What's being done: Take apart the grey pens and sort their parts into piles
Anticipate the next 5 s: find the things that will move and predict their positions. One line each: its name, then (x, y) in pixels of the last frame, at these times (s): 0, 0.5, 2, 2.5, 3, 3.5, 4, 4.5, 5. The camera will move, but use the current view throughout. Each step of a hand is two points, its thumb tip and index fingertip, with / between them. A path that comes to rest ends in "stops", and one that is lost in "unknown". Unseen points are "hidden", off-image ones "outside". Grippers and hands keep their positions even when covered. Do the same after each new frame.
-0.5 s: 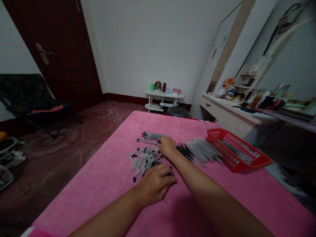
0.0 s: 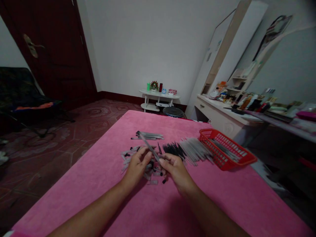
grey pen: (152, 150) (159, 149) (165, 159) (164, 159) (164, 159) (164, 159) (164, 161) (151, 153) (156, 158)
left hand: (153, 153)/(155, 148) (156, 157)/(160, 157) (149, 162)/(155, 157) (148, 163)/(154, 158) (153, 162)/(156, 162) (153, 161)/(149, 170) (153, 163)/(150, 170) (151, 152)/(152, 153) (157, 159)/(155, 155)
right hand: (159, 160)/(159, 163) (165, 157)/(165, 166) (172, 156)/(173, 161) (170, 156)/(172, 157) (173, 157)/(171, 156) (172, 155)/(172, 151) (171, 157)/(171, 159) (164, 166)/(161, 161) (160, 163)/(161, 175)

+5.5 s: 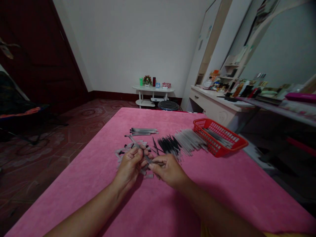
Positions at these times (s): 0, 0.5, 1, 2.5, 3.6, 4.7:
grey pen: (144, 155) (139, 145) (151, 154) (147, 152) (191, 140) hidden
left hand: (145, 151)/(144, 148) (143, 147)/(144, 144) (149, 157)/(152, 151) (143, 147)/(141, 147) (152, 156)/(149, 151) (155, 166)/(159, 167)
right hand: (149, 165)/(149, 172) (150, 170)/(151, 163) (159, 152)/(159, 151) (157, 157)/(155, 154) (190, 143)/(193, 143) (154, 131)/(150, 130)

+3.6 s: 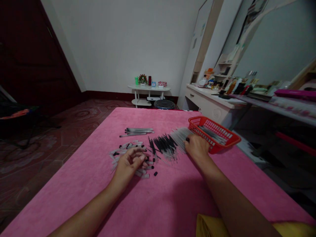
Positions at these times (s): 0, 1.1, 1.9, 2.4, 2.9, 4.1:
grey pen: (138, 133) (133, 132) (126, 148) (111, 134) (138, 146) (145, 153)
left hand: (146, 156)/(144, 151) (150, 166)/(154, 166) (136, 149)/(139, 145) (124, 140)/(125, 140) (136, 151)/(139, 146) (134, 157)/(140, 153)
right hand: (186, 141)/(188, 141) (149, 131)/(146, 129) (143, 158)/(144, 161) (142, 168)/(144, 172) (148, 156)/(146, 154) (156, 150)/(156, 151)

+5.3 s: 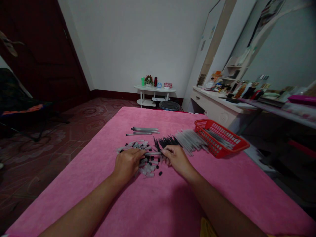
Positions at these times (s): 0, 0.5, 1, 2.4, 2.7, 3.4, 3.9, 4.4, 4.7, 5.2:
grey pen: (153, 153) (153, 153) (152, 153) (147, 151) (148, 151) (133, 142) (143, 151) (181, 138) (192, 142) hidden
left hand: (140, 156)/(146, 152) (139, 156)/(146, 152) (139, 155)/(146, 152) (146, 151)/(143, 146) (147, 148)/(145, 146) (130, 140)/(131, 142) (144, 147)/(142, 148) (146, 149)/(145, 143) (148, 150)/(146, 144) (150, 153)/(150, 148)
right hand: (162, 150)/(163, 157) (167, 149)/(167, 147) (161, 153)/(163, 156) (160, 154)/(161, 156) (155, 163)/(156, 165) (167, 154)/(173, 160) (155, 161)/(159, 166) (182, 141)/(185, 146) (193, 143)/(196, 145) (180, 147)/(182, 149)

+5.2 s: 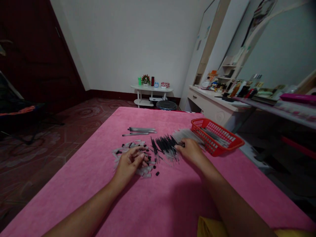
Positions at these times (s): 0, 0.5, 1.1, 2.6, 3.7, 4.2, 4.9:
grey pen: (136, 135) (136, 135) (135, 136) (131, 147) (137, 142) (145, 149) (145, 150)
left hand: (146, 154)/(146, 148) (148, 158)/(153, 159) (147, 159)/(153, 161) (142, 150)/(141, 151) (138, 148)/(140, 144) (137, 153)/(140, 148) (136, 153)/(139, 149)
right hand: (176, 147)/(179, 148) (149, 141)/(145, 138) (146, 135)/(144, 134) (146, 160)/(144, 158) (142, 165)/(143, 161) (155, 145)/(158, 155) (154, 149)/(155, 149)

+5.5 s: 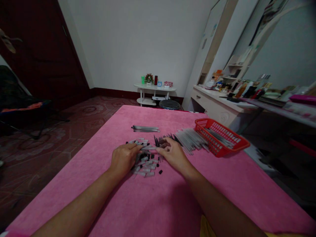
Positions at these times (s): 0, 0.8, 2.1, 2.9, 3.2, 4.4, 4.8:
grey pen: (149, 148) (146, 146) (137, 143) (144, 150) (175, 133) hidden hidden
left hand: (140, 150)/(142, 148) (136, 150)/(140, 147) (133, 134)/(133, 135) (145, 145)/(145, 142) (147, 146)/(144, 138) (151, 160)/(157, 160) (152, 160)/(158, 161)
right hand: (159, 148)/(158, 147) (165, 145)/(161, 144) (153, 156)/(153, 161) (151, 157)/(148, 156) (180, 140)/(179, 140) (158, 130)/(156, 129) (160, 133)/(159, 132)

